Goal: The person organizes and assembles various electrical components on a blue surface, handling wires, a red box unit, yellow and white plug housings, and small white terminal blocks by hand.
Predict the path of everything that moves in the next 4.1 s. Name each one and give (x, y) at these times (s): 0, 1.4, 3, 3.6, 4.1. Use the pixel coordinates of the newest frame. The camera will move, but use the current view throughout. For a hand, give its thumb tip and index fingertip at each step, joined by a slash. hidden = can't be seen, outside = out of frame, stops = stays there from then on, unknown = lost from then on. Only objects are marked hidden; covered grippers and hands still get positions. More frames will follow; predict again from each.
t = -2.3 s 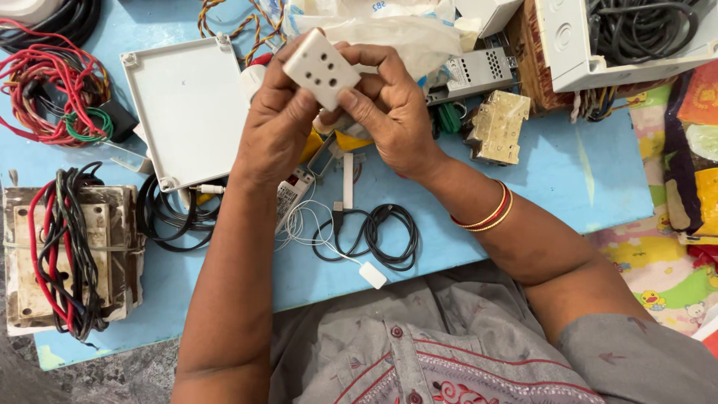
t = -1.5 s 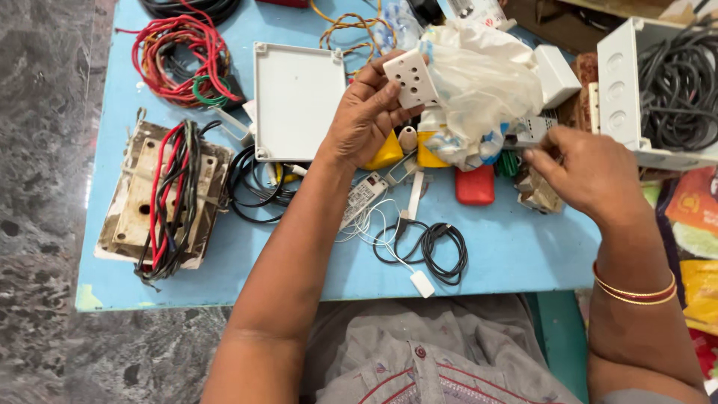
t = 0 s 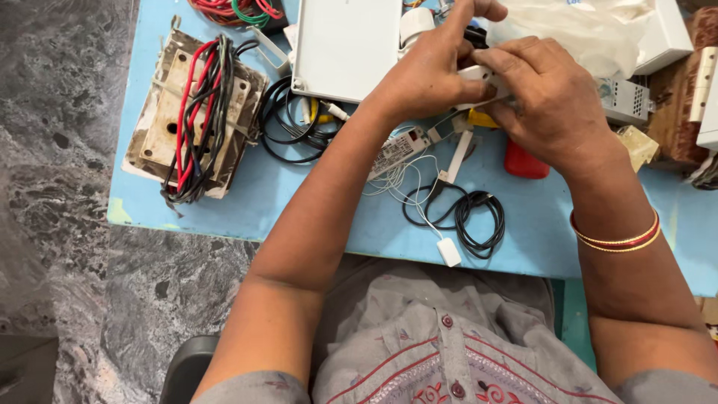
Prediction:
white square socket adapter: (480, 84) (535, 109) (580, 45) (615, 30) (582, 63)
translucent plastic bag of parts: (572, 31) outside outside (474, 44) (486, 27)
left hand: (489, 89)/(495, 9) outside outside (505, 160)/(525, 148) (501, 106)/(500, 14)
right hand: (482, 100)/(477, 49) (508, 119)/(576, 69) (574, 74)/(566, 32) (646, 48)/(604, 17) (555, 68)/(553, 33)

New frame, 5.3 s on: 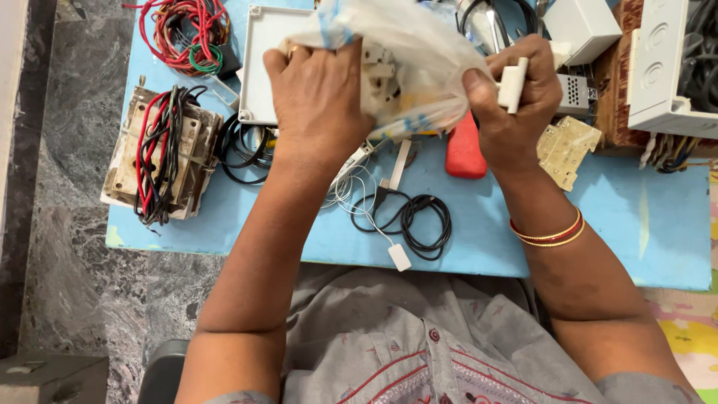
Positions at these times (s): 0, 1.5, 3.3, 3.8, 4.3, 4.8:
white square socket adapter: (513, 85) (517, 80) hidden (497, 87) (470, 105) (433, 128)
small white oblong switch block: (378, 137) (378, 137) (378, 137) (396, 144) (356, 122) (318, 101)
left hand: (357, 118)/(352, 52) (345, 77)/(339, 55) (365, 143)/(351, 108) (392, 142)/(385, 119) unknown
right hand: (475, 72)/(496, 78) (479, 69)/(500, 73) (475, 70)/(473, 90) (474, 75)/(479, 87) (470, 79)/(469, 88) (475, 129)/(444, 99)

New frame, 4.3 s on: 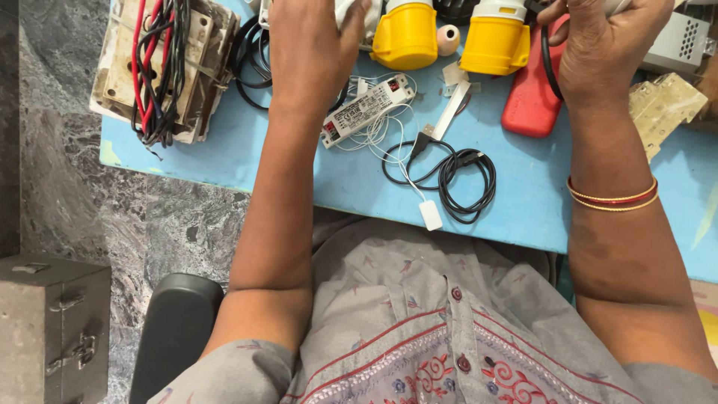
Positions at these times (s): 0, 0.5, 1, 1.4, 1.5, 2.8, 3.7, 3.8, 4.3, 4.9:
white square socket adapter: (593, 19) (558, 40) outside outside outside outside stops
yellow and white plug with twisted wire: (407, 25) (407, 25) (407, 25) (407, 25) (407, 25) (407, 25) (407, 25) (407, 25) (407, 25) outside
yellow and white lidded socket housing: (496, 31) (496, 31) (496, 31) (496, 31) (496, 31) outside outside outside outside outside
small white oblong switch block: (414, 41) (368, 7) stops
right hand: outside/(560, 10) (602, 51)/(551, 10) (586, 32)/outside outside outside (501, 31)/outside outside outside outside outside

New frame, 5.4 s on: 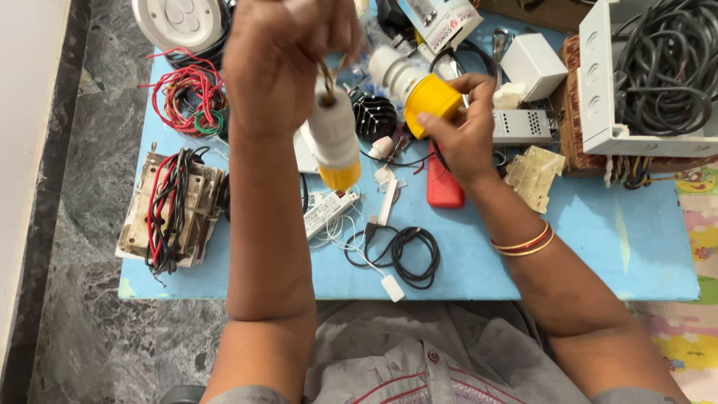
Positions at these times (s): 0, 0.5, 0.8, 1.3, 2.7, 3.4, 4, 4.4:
yellow and white plug with twisted wire: (334, 140) (309, 130) (274, 163) (255, 150) (274, 143) (283, 145) (324, 153) (289, 135)
yellow and white lidded socket housing: (417, 92) (407, 102) (396, 124) (390, 113) stops
left hand: (290, 14)/(305, 52) (322, 52)/(317, 91) (329, 57)/(328, 95) (291, 49)/(298, 74) outside/(325, 5) outside unknown
right hand: (430, 109)/(460, 80) (401, 130)/(423, 88) (390, 140)/(406, 91) outside outside (361, 13)/outside (351, 153)/(346, 101) (369, 131)/(350, 80)

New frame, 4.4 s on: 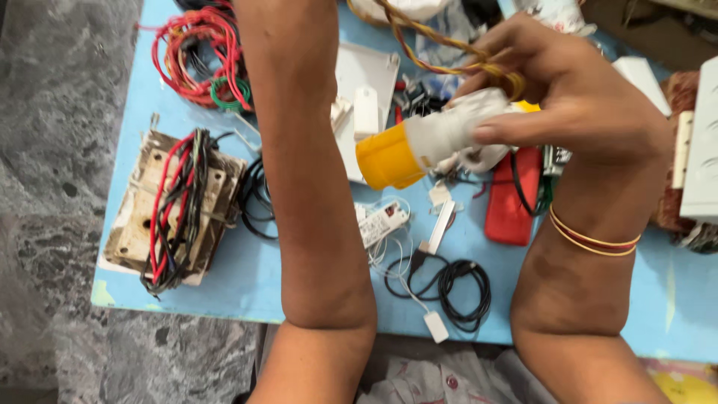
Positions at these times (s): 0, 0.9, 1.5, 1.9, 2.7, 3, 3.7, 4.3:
yellow and white plug with twisted wire: (421, 144) (513, 147) stops
yellow and white lidded socket housing: (510, 123) outside outside (495, 33) outside (401, 1) (499, 7) outside
left hand: outside outside (512, 68)/outside (494, 67)/outside outside outside (512, 23)/outside (503, 33)/outside
right hand: (479, 144)/(469, 75) outside (560, 37)/outside (491, 104)/outside (433, 118)/(570, 126) (410, 159)/(474, 149) (452, 31)/outside (541, 1)/outside

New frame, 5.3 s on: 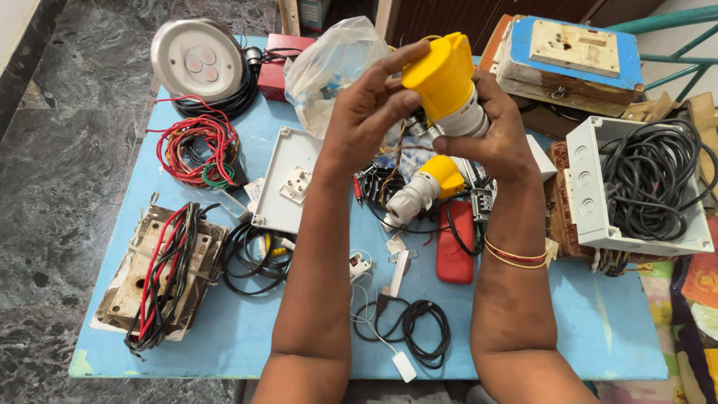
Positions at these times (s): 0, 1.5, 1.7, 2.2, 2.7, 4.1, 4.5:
yellow and white plug with twisted wire: (424, 190) (424, 190) (424, 190) (424, 190) (424, 190) (468, 168) (446, 185)
yellow and white lidded socket housing: (449, 88) (423, 93) (424, 77) (417, 85) (408, 81) (438, 140) (447, 138)
left hand: (417, 97)/(420, 47) (383, 80)/(388, 63) (399, 95)/(388, 47) (391, 85)/(386, 42) (402, 69)/(413, 63) (456, 138)/(451, 120) (464, 137)/(456, 125)
right hand: (437, 147)/(448, 80) (404, 146)/(412, 96) (407, 126)/(433, 75) (435, 104)/(418, 80) (439, 91)/(419, 78) (545, 62)/(509, 67) (510, 69)/(473, 73)

